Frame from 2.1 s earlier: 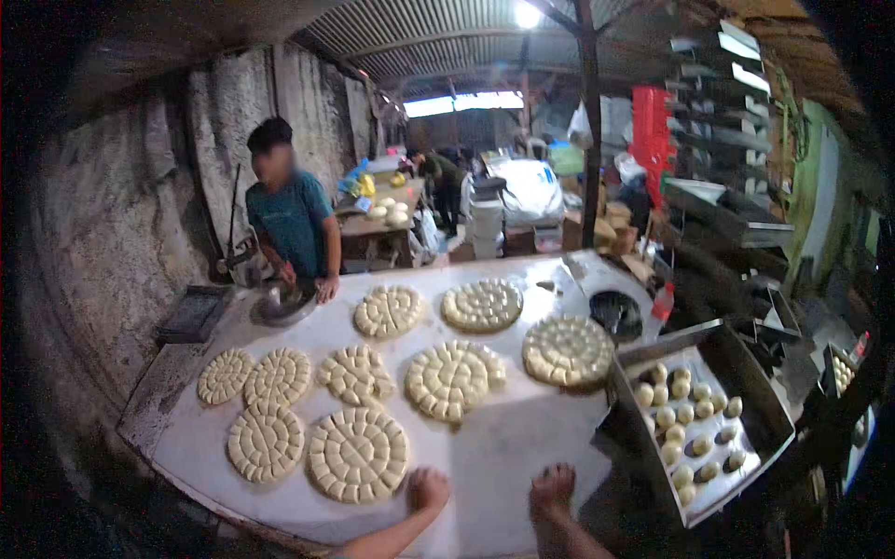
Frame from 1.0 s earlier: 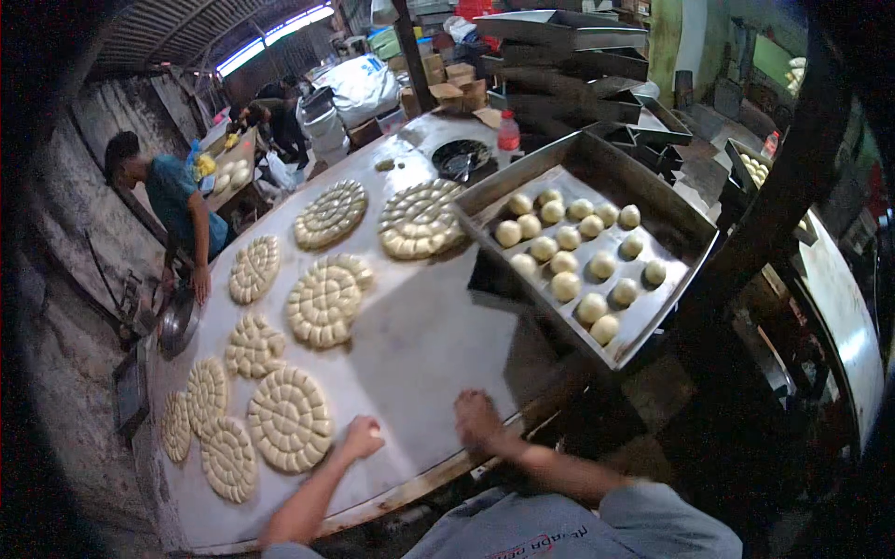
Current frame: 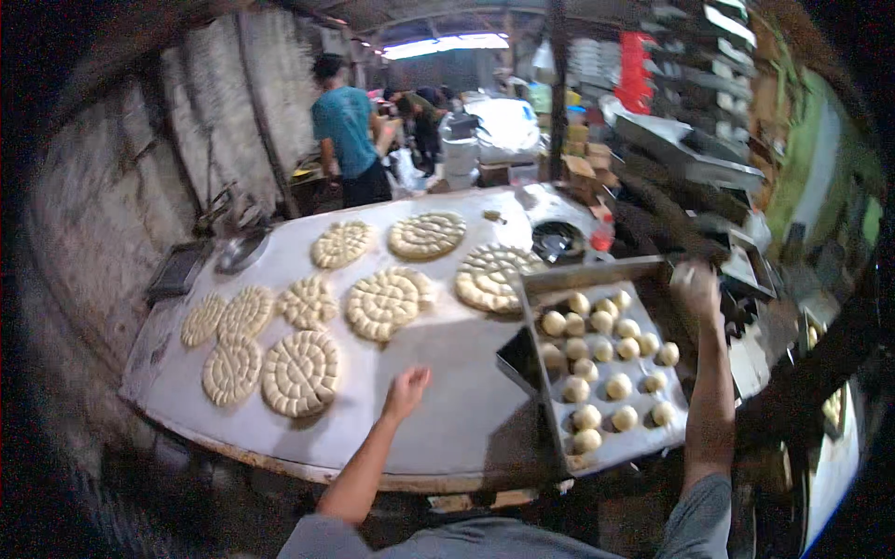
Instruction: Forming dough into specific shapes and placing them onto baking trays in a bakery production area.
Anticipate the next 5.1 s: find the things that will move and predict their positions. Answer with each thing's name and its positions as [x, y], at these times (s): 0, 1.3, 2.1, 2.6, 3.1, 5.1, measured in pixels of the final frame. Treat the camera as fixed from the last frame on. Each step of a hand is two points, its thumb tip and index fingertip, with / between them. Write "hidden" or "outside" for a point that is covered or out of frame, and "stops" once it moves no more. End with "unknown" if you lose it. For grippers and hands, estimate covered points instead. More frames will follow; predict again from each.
small dough ball: [684, 279] hidden hidden [664, 354] stops
small dough ball: hidden [318, 325] [218, 336] [393, 448] [378, 460] [367, 446]
left hand: [437, 377]/[438, 379] [315, 313]/[306, 318] [217, 328]/[213, 332] [397, 462]/[402, 443] [391, 459]/[386, 450] [381, 440]/[382, 430]
right hand: [698, 271]/[698, 262] [406, 416]/[405, 413] [395, 416]/[395, 412] [396, 450]/[399, 434] [448, 446]/[462, 432] [438, 464]/[442, 453]

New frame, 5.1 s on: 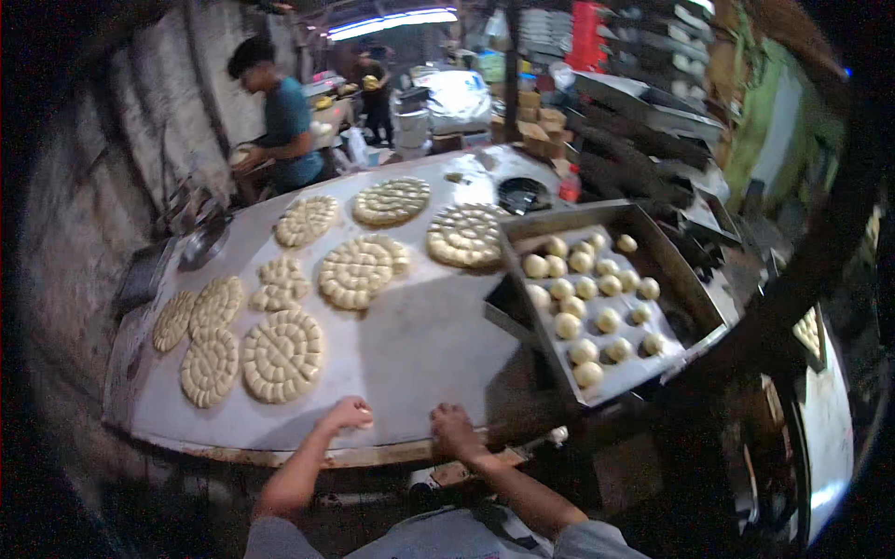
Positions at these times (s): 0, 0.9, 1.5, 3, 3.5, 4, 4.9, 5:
small dough ball: [445, 423] [711, 215] hidden [646, 259] stops
small dough ball: hidden hidden hidden [214, 359] [362, 414] [365, 396] [354, 431] [368, 430]
small dough ball: hidden hidden hidden hidden hidden [474, 370] [466, 389] [461, 386]
left hand: [377, 409]/[375, 399] [488, 280]/[485, 263] [336, 400]/[339, 394] [200, 357]/[198, 357] [356, 417]/[347, 404] [361, 396]/[359, 395] [363, 434]/[362, 424] [375, 432]/[374, 422]
right hand: [438, 425]/[440, 413] [713, 225]/[715, 223] [357, 345]/[353, 329] [390, 423]/[390, 417] [381, 419]/[375, 415] [487, 370]/[497, 356] [455, 390]/[461, 382] [448, 385]/[455, 378]

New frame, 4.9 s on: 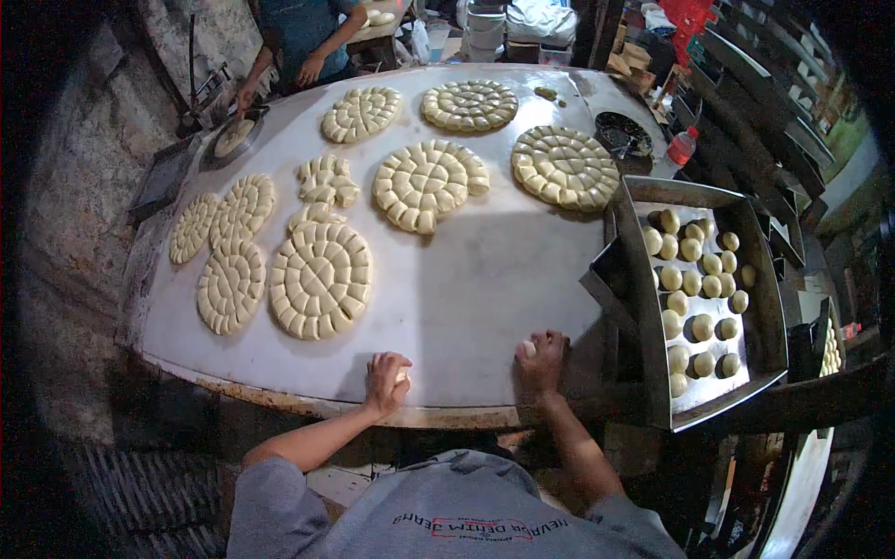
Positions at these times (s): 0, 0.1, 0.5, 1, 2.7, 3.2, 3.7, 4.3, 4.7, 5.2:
small dough ball: [399, 376] [415, 378] [413, 381] [429, 326] [699, 355] hidden hidden hidden hidden hidden
small dough ball: [533, 349] [528, 343] [536, 344] [542, 331] [773, 379] hidden hidden hidden hidden hidden
small dough ball: hidden hidden hidden hidden hidden hidden hidden [320, 230] [334, 211] [476, 294]
left hand: [408, 381]/[409, 369] [423, 381]/[423, 369] [432, 383]/[433, 375] [450, 330]/[443, 325] [707, 367]/[709, 357] [485, 331]/[486, 325] [285, 250]/[291, 250] [314, 236]/[313, 242] [329, 192]/[336, 192] [467, 281]/[466, 287]
right hand: [521, 348]/[530, 340] [515, 340]/[523, 333] [518, 332]/[524, 327] [527, 321]/[536, 320] [769, 394]/[779, 373] [596, 416]/[589, 402] [506, 374]/[510, 374] [351, 203]/[362, 200] [348, 204]/[352, 207] [488, 274]/[489, 274]

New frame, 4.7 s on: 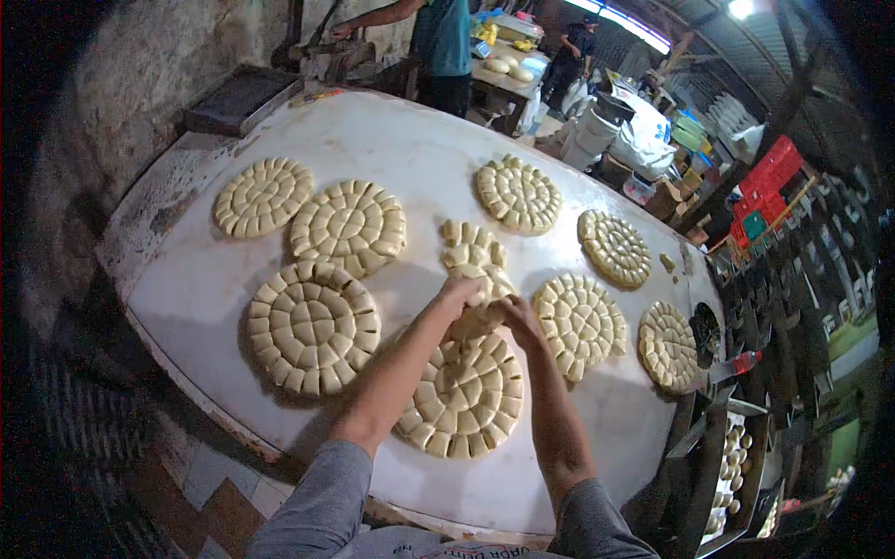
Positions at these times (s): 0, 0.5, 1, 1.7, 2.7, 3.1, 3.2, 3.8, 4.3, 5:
small dough ball: [474, 296] [577, 438] [544, 491] [553, 470] [534, 465] [710, 527] [695, 535] hidden hidden hidden
small dough ball: hidden hidden [594, 496] [577, 473] [595, 486] outside outside hidden hidden hidden
small dough ball: hidden hidden hidden hidden hidden hidden hidden hidden [473, 309] [560, 382]
left hand: [485, 277]/[483, 274] [579, 427]/[570, 428] [554, 484]/[549, 475] [565, 474]/[564, 467] [541, 474]/[544, 461] [703, 528]/[716, 519] [703, 538]/[708, 529] [573, 509]/[565, 502] [489, 305]/[474, 302] [562, 390]/[564, 392]
right hand: [498, 300]/[494, 301] [597, 427]/[591, 423] [591, 491]/[590, 484] [581, 463]/[584, 466] [591, 479]/[601, 473] outside/[615, 558] outside outside/[633, 554] [584, 465]/[588, 464] [591, 472]/[594, 469]

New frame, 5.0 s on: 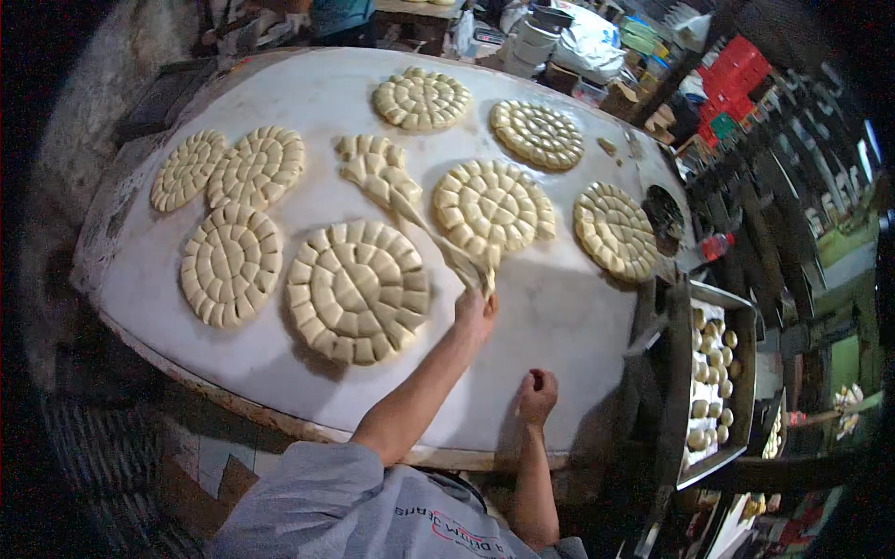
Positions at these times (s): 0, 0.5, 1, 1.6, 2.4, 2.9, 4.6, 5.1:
small dough ball: [475, 277] [527, 404] [448, 421] [448, 380] [486, 363] [454, 368] hidden hidden
small dough ball: hidden hidden [543, 406] [564, 397] [550, 362] [547, 390] hidden hidden
left hand: [478, 285]/[483, 287] [528, 433]/[516, 424] [462, 432]/[437, 418] [463, 383]/[457, 374] [481, 350]/[477, 349] [469, 365]/[466, 361] [489, 345]/[485, 340] [391, 183]/[371, 189]
right hand: [534, 375]/[539, 371] [539, 399]/[539, 391] [545, 401]/[559, 389] [556, 389]/[562, 388] [543, 351]/[548, 350] [547, 375]/[550, 373] [604, 445]/[608, 435] [553, 409]/[557, 410]

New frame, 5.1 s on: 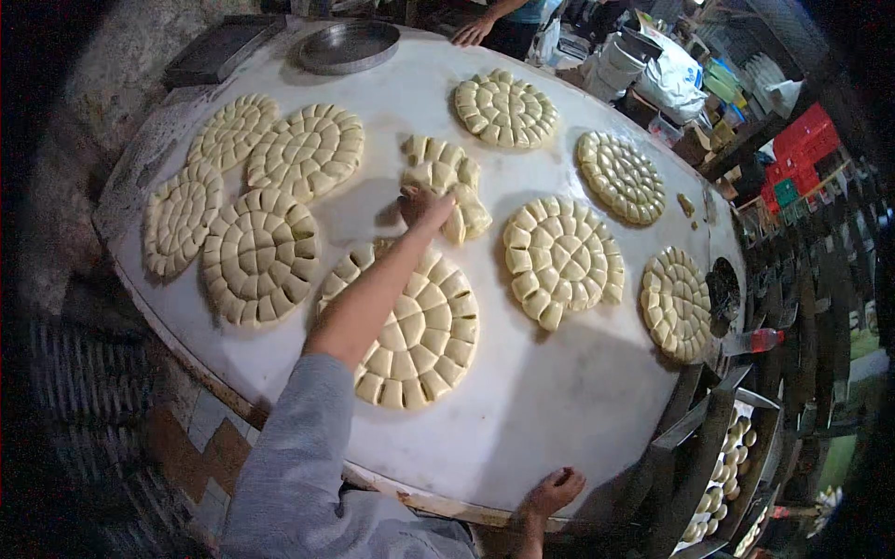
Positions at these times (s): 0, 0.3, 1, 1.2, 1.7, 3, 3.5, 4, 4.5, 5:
dough piece: [435, 210] [418, 204] [473, 354] [486, 421] [455, 439] [534, 462] [488, 445] [485, 435] [510, 432] [506, 435]
dough piece: hidden hidden hidden hidden [531, 441] [555, 449] [566, 456] [573, 440] [574, 442] [575, 449]
triangular dough piece: hidden hidden hidden [462, 352] [475, 370] [469, 387] stops
folded dough piece: hidden hidden hidden hidden [428, 441] [337, 447] stops
left hand: [419, 183]/[394, 184] [424, 173]/[394, 186] [465, 336]/[470, 329] [492, 414]/[488, 405] [439, 439]/[436, 436] [552, 468]/[547, 453] [513, 451]/[507, 435] [508, 439]/[501, 432] [526, 436]/[524, 430] [519, 444]/[521, 438]
right hand: [554, 467]/[558, 468] [552, 467]/[555, 468] [534, 456]/[533, 454] [530, 453]/[526, 445] [525, 442]/[535, 429] [560, 454]/[552, 455] [559, 449]/[572, 443] [564, 433]/[572, 428] [559, 430]/[571, 424] [575, 441]/[577, 440]

